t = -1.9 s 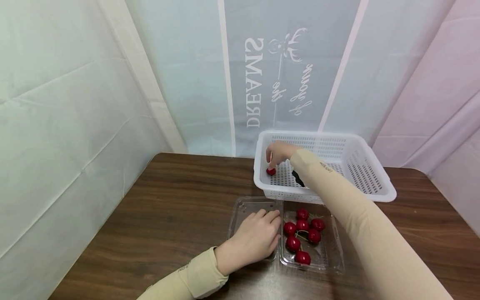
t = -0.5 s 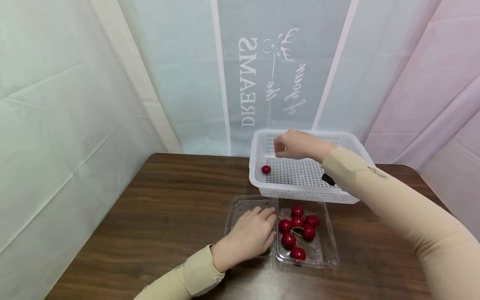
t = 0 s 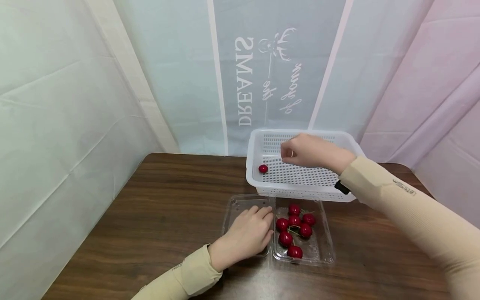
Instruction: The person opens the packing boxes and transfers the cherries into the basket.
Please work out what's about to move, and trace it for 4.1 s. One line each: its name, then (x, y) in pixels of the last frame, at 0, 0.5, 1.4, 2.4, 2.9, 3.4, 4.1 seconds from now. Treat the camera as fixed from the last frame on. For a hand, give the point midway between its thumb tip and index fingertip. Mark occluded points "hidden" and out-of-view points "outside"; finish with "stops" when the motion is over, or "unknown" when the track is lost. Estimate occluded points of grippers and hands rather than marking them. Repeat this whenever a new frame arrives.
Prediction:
right hand: (288, 162) (301, 174) (305, 199) (311, 223) (313, 229) (311, 230) (310, 236)

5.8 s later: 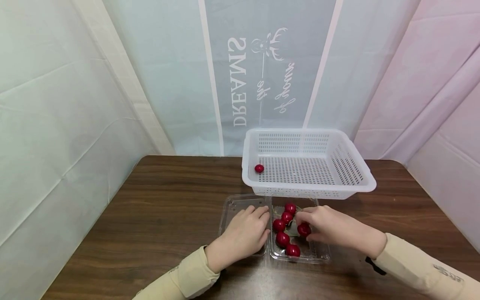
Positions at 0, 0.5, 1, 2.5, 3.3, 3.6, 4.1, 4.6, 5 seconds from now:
red cherry: (304, 229) (303, 220) (302, 209) (297, 177) (293, 163) (290, 159) (283, 156) (279, 153) (277, 153)
right hand: (308, 237) (306, 228) (303, 216) (299, 182) (295, 168) (292, 164) (286, 161) (283, 157) (281, 157)

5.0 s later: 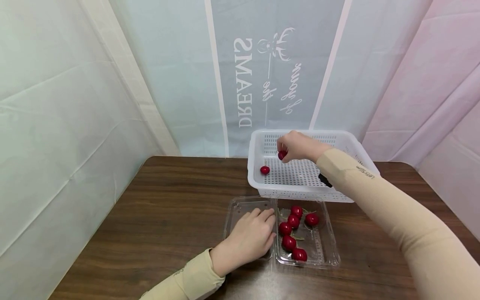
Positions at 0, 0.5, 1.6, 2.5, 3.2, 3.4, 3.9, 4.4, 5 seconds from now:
red cherry: (283, 155) (282, 156) (274, 160) (273, 165) (272, 168) stops
right hand: (287, 159) (287, 159) (279, 164) (278, 169) (278, 171) (278, 172) (278, 172) (277, 172) (273, 168)

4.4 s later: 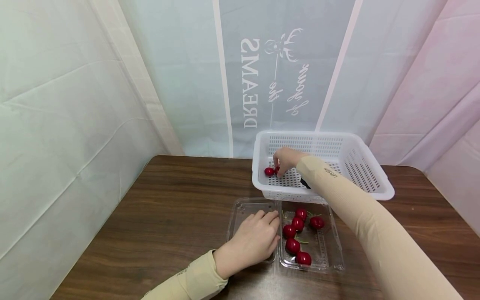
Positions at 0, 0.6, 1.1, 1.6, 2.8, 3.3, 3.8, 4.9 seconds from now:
right hand: (282, 174) (278, 169) (283, 163) (289, 162) (303, 173) (308, 185) (313, 201) (308, 235)

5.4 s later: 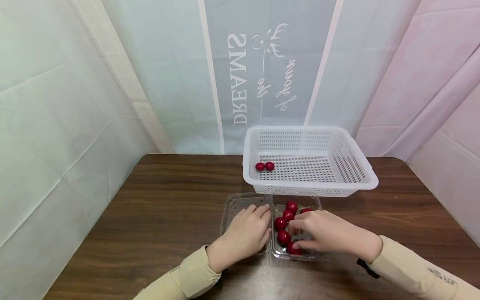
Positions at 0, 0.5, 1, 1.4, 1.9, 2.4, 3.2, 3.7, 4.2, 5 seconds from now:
red cherry: (294, 248) (293, 248) (293, 246) (294, 245) (295, 245) (296, 241) (300, 227) (301, 214) (301, 198) (298, 179)
right hand: (298, 246) (299, 251) (298, 249) (298, 249) (299, 251) (299, 246) (304, 232) (305, 219) (305, 202) (302, 183)

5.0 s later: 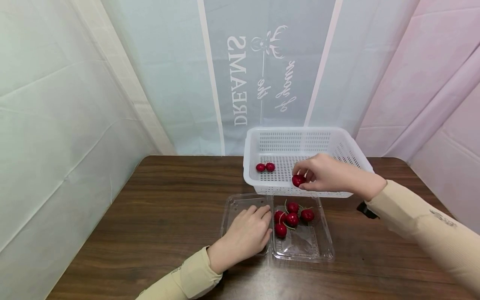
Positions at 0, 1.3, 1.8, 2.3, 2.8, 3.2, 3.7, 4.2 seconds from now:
red cherry: (299, 180) (287, 160) (285, 157) (282, 156) (279, 158) (278, 157) (277, 158) (277, 162)
right hand: (303, 183) (291, 163) (289, 159) (286, 158) (283, 159) (283, 159) (282, 161) (282, 164)

